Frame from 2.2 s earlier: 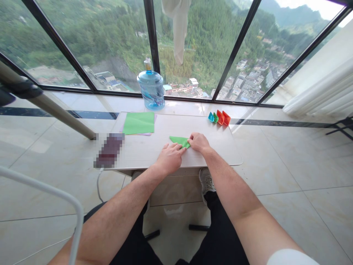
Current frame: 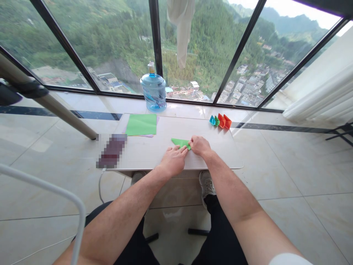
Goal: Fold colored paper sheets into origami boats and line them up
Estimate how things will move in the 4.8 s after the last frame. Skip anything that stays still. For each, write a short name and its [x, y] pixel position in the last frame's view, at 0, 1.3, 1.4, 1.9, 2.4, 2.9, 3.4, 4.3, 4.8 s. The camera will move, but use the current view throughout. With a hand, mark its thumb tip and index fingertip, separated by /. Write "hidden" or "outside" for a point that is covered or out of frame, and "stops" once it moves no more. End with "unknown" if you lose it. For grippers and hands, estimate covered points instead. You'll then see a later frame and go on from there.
folded green paper: [183, 144] [183, 144] [183, 144] [184, 145] [186, 145] [185, 149] [183, 150] stops
left hand: [183, 158]/[188, 150] [182, 160]/[190, 151] [182, 159]/[190, 150] [179, 157]/[187, 146] [180, 151]/[186, 143] [180, 151]/[182, 148] [181, 154]/[179, 147] [180, 155]/[179, 146] [178, 151]/[179, 148]
right hand: [190, 142]/[191, 143] [195, 143]/[196, 145] [193, 145]/[194, 146] [187, 151]/[194, 146] [200, 140]/[199, 141] [188, 150]/[189, 145] [187, 151]/[185, 143] [186, 152]/[184, 147] [187, 152]/[184, 148]

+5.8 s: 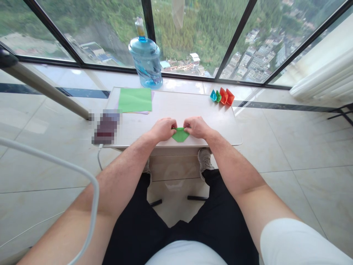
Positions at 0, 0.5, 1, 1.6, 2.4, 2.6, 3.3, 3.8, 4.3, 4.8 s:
left hand: [174, 130]/[176, 129] [168, 130]/[171, 130] [175, 130]/[178, 130] [174, 129]/[178, 131] [171, 132]/[176, 134] [173, 136]/[175, 136] [186, 149]/[176, 132] [187, 146]/[177, 130] [189, 146]/[183, 131] [191, 144]/[183, 127]
right hand: [186, 129]/[184, 130] [193, 129]/[191, 129] [184, 130]/[181, 130] [185, 129]/[184, 132] [187, 130]/[185, 133] [191, 131]/[186, 131] [192, 135]/[188, 130] [192, 135]/[190, 130] [192, 136]/[189, 129] [189, 133]/[187, 123]

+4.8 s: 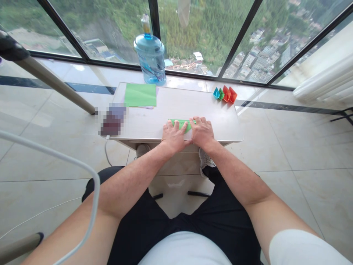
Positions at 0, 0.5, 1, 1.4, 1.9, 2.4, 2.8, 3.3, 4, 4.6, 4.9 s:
folded green paper: [184, 125] [183, 126] [184, 126] [186, 126] [192, 139] [146, 109] [156, 103] [179, 120] [184, 131] stops
left hand: [193, 140]/[186, 123] [190, 138]/[178, 121] [187, 140]/[171, 120] [189, 137]/[184, 118] [190, 142]/[188, 142] [145, 106]/[145, 113] [156, 101]/[157, 109] [177, 115]/[171, 114] [176, 126]/[178, 127] [173, 126]/[175, 126] [179, 128]/[182, 124]
right hand: [192, 129]/[190, 119] [191, 130]/[188, 123] [199, 129]/[196, 125] [191, 127]/[189, 120] [195, 117]/[194, 117] [194, 109]/[192, 112] [186, 112]/[187, 112] [187, 127]/[190, 128] [190, 126]/[189, 126] [193, 125]/[191, 126] [190, 125]/[188, 125]

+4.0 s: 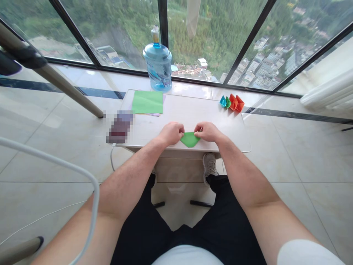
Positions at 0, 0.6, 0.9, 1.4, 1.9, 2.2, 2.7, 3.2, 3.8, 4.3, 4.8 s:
folded green paper: [190, 139] [189, 138] [190, 137] [189, 138] [188, 139] [189, 139] [188, 140] [191, 139] [193, 138] [193, 136] [189, 132]
left hand: [181, 134]/[184, 134] [179, 133]/[180, 133] [185, 135]/[187, 132] [182, 132]/[185, 133] [182, 134]/[187, 135] [182, 135]/[187, 136] [180, 137]/[186, 137] [190, 141]/[191, 136] [190, 141]/[193, 136] [189, 141]/[192, 135] [196, 141]/[192, 130]
right hand: [196, 134]/[195, 134] [198, 133]/[197, 133] [196, 133]/[194, 132] [193, 132]/[192, 133] [194, 134]/[190, 135] [195, 134]/[190, 135] [194, 134]/[190, 135] [194, 134]/[190, 136] [203, 134]/[197, 135] [205, 134]/[198, 133] [197, 135]/[195, 133]

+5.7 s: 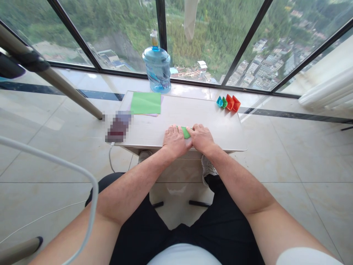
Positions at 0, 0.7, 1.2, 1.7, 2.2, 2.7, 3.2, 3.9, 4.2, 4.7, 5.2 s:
folded green paper: [185, 132] [185, 132] [181, 131] [179, 132] [180, 129] [182, 128] [182, 123] [183, 122] [183, 121] [185, 122] [186, 127]
left hand: [192, 140]/[179, 127] [192, 140]/[176, 125] [183, 132]/[175, 124] [175, 130]/[175, 126] [174, 131]/[175, 126] [176, 127]/[177, 127] [188, 119]/[184, 116] [188, 119]/[185, 115] [189, 119]/[185, 115] [187, 120]/[185, 114] [184, 126]/[188, 128]
right hand: [191, 136]/[187, 129] [195, 138]/[198, 131] [191, 128]/[191, 128] [185, 134]/[185, 131] [182, 135]/[185, 130] [183, 128]/[183, 130] [180, 125]/[180, 127] [181, 123]/[182, 125] [182, 123]/[183, 124] [186, 123]/[184, 121] [188, 124]/[187, 127]

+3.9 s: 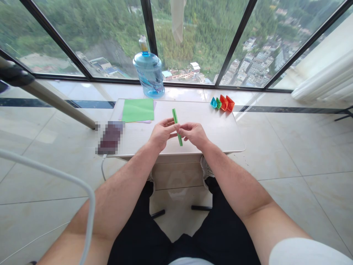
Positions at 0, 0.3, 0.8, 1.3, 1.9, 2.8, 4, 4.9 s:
left hand: [182, 124]/[179, 120] [182, 125]/[178, 120] [181, 126]/[179, 118] [179, 131]/[183, 132] [179, 128]/[180, 119] [183, 125]/[179, 113] [177, 130]/[174, 116] [176, 121]/[176, 121]
right hand: [175, 129]/[177, 130] [176, 128]/[177, 129] [181, 128]/[179, 126] [183, 129]/[182, 132] [187, 130]/[179, 118] [187, 129]/[180, 121] [177, 133]/[178, 130] [179, 130]/[177, 128]

